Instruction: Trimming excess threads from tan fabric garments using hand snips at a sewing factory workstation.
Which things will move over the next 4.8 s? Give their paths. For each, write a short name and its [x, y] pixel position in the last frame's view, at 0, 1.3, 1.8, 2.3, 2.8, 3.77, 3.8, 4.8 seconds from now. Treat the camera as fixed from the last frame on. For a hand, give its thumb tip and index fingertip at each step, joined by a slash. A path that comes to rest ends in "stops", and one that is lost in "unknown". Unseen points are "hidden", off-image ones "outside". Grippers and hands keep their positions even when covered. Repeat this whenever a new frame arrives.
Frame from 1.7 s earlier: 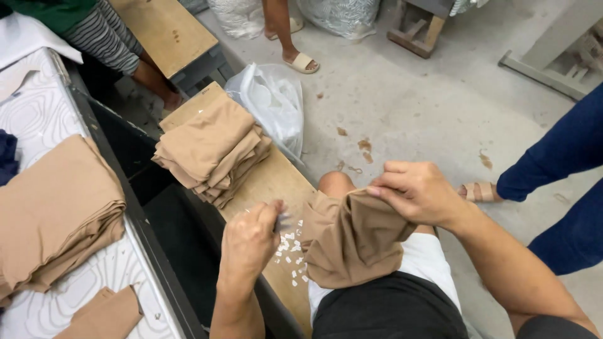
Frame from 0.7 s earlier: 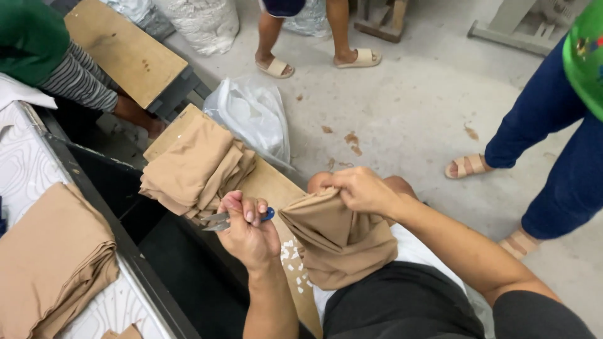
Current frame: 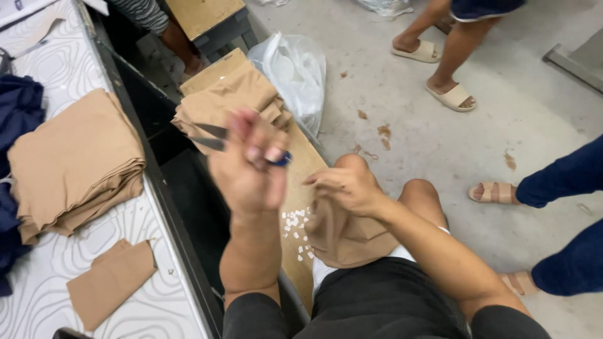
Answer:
tan fabric garment: [347, 235] [377, 203] [374, 200] [380, 199] [389, 204] [379, 206] [378, 207] [361, 206]
blue-handled thread snips: [237, 145] hidden [296, 109] [360, 129] [374, 160] [333, 171] [335, 171] [326, 161]
left hand: [235, 116]/[253, 113] [364, 89]/[352, 94] [293, 120]/[295, 119] [377, 108]/[387, 106] [386, 184]/[380, 172] [355, 181]/[355, 174] [359, 186]/[363, 175] [348, 164]/[350, 165]
right hand: [318, 191]/[308, 184] [441, 157]/[428, 146] [436, 159]/[422, 149] [437, 153]/[433, 136] [474, 143]/[463, 139] [432, 143]/[425, 152] [429, 143]/[423, 152] [404, 155]/[398, 159]

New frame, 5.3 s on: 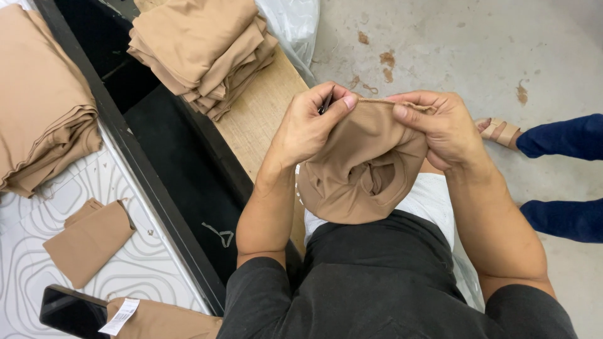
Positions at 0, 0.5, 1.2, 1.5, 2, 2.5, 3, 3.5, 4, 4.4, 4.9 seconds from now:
tan fabric garment: [363, 160] [387, 154] [389, 166] [391, 166] [391, 166] [387, 177] [384, 175] [368, 161] [363, 162] [369, 168] [358, 164]
blue-handled thread snips: [325, 104] [347, 114] [378, 130] [380, 127] [378, 126] [371, 122] [361, 149] [319, 114] [308, 93] [339, 113] [294, 76]
left hand: [355, 99]/[358, 104] [378, 132]/[370, 90] [388, 133]/[374, 100] [390, 133]/[376, 100] [386, 134]/[374, 100] [380, 129]/[361, 97] [387, 135]/[366, 101] [333, 98]/[331, 96] [328, 81]/[322, 75] [360, 102]/[355, 103] [292, 44]/[302, 50]
right hand: [394, 108]/[388, 100] [404, 97]/[388, 97] [404, 113]/[387, 110] [403, 112]/[386, 110] [402, 114]/[386, 113] [392, 124]/[381, 128] [403, 113]/[385, 110] [401, 111]/[387, 110] [404, 107]/[387, 111] [405, 111]/[391, 115] [404, 112]/[395, 120]

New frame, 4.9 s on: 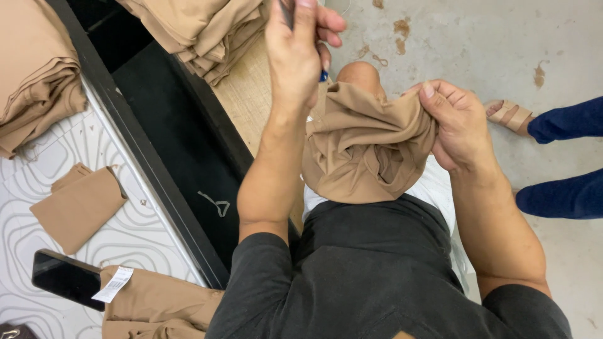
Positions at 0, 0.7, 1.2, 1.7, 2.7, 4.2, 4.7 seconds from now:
tan fabric garment: [366, 143] [370, 165] [360, 151] [371, 155] [374, 158] [374, 155] [379, 157]
blue-handled thread snips: [303, 38] [393, 89] [378, 74] [364, 61] [350, 112] [406, 79] outside
left hand: outside/[314, 5] [427, 125]/[405, 102] [321, 16]/[340, 41] [387, 68]/[372, 49] [375, 132]/[377, 113] [415, 80]/[409, 86] outside
right hand: [423, 88]/[411, 97] [441, 84]/[424, 67] [408, 142]/[398, 113] [444, 95]/[427, 106] [457, 92]/[440, 107] [440, 140]/[426, 112] [435, 145]/[429, 136]

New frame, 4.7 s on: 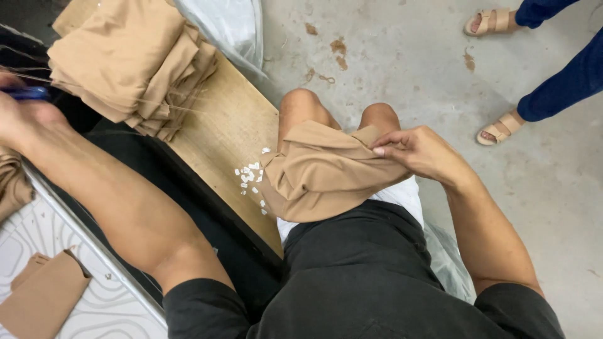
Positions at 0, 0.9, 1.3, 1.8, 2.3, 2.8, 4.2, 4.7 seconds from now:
tan fabric garment: [332, 171] [337, 169] [342, 163] [341, 168] [313, 144] [312, 152] [314, 169] [313, 154]
blue-handled thread snips: [24, 93] [306, 99] [334, 100] [335, 123] [220, 105] hidden [338, 130] [318, 114]
left hand: outside [328, 100]/[326, 105] [348, 117]/[342, 115] [338, 138]/[339, 122] [247, 116]/[239, 119] [256, 98]/[255, 98] [349, 147]/[339, 140] unknown
right hand: [376, 150]/[370, 142] [377, 136]/[371, 133] [394, 136]/[379, 116] [390, 136]/[374, 120] [365, 113]/[363, 119] [373, 154]/[360, 144] [351, 168]/[353, 160] [359, 176]/[358, 161]

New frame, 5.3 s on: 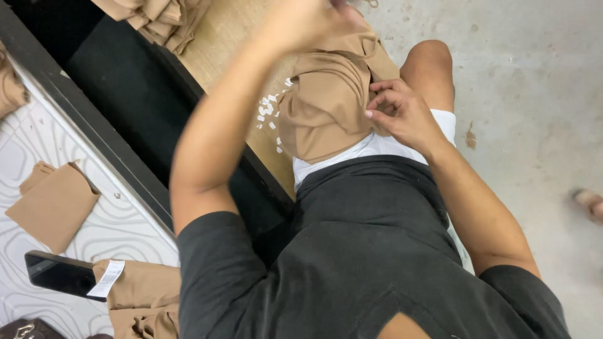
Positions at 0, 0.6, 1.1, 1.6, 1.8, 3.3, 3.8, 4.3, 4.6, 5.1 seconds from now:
tan fabric garment: [332, 96] [341, 100] [347, 108] [333, 92] [316, 68] [356, 98] [351, 99] [351, 102] [390, 110] [356, 138]
blue-handled thread snips: [337, 4] [341, 38] [344, 61] outside [418, 59] outside [320, 43] [321, 48] [345, 65] [279, 128]
left hand: [366, 32]/[361, 34] [345, 38]/[335, 45] [355, 20]/[355, 30] outside [451, 62]/[460, 59] outside [339, 42]/[328, 33] [337, 49]/[326, 52] [365, 65]/[359, 65] [320, 124]/[315, 122]
right hand: [367, 113]/[369, 113] [362, 51]/[362, 50] [360, 57]/[354, 54] [354, 66]/[369, 22] [354, 76]/[365, 26] outside unknown

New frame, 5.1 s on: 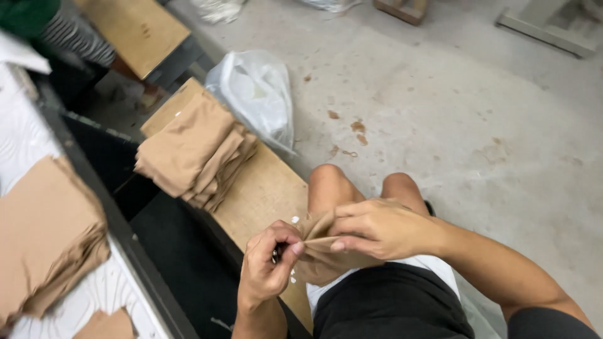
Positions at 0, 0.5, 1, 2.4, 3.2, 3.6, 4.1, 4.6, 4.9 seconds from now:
tan fabric garment: [328, 252] [335, 255] [330, 248] [332, 227] [336, 230] [327, 233] [320, 218] [318, 233] [326, 229]
blue-handled thread snips: [278, 252] [306, 232] [322, 217] [329, 243] [305, 214] [281, 211] [242, 230] [208, 195] [300, 211]
left hand: [301, 246]/[300, 246] [323, 233]/[325, 224] [332, 218]/[330, 195] [346, 240]/[337, 247] [314, 206]/[313, 202] [294, 205]/[286, 207] [259, 219]/[257, 223] [227, 177]/[176, 169] [317, 208]/[317, 207]
right hand: [338, 252]/[337, 243] [337, 229]/[344, 229] [336, 211]/[327, 205] [356, 197]/[348, 193] [353, 181]/[353, 184] [346, 199]/[341, 195] [369, 197]/[369, 193] [339, 208]/[333, 198] [350, 188]/[345, 190]

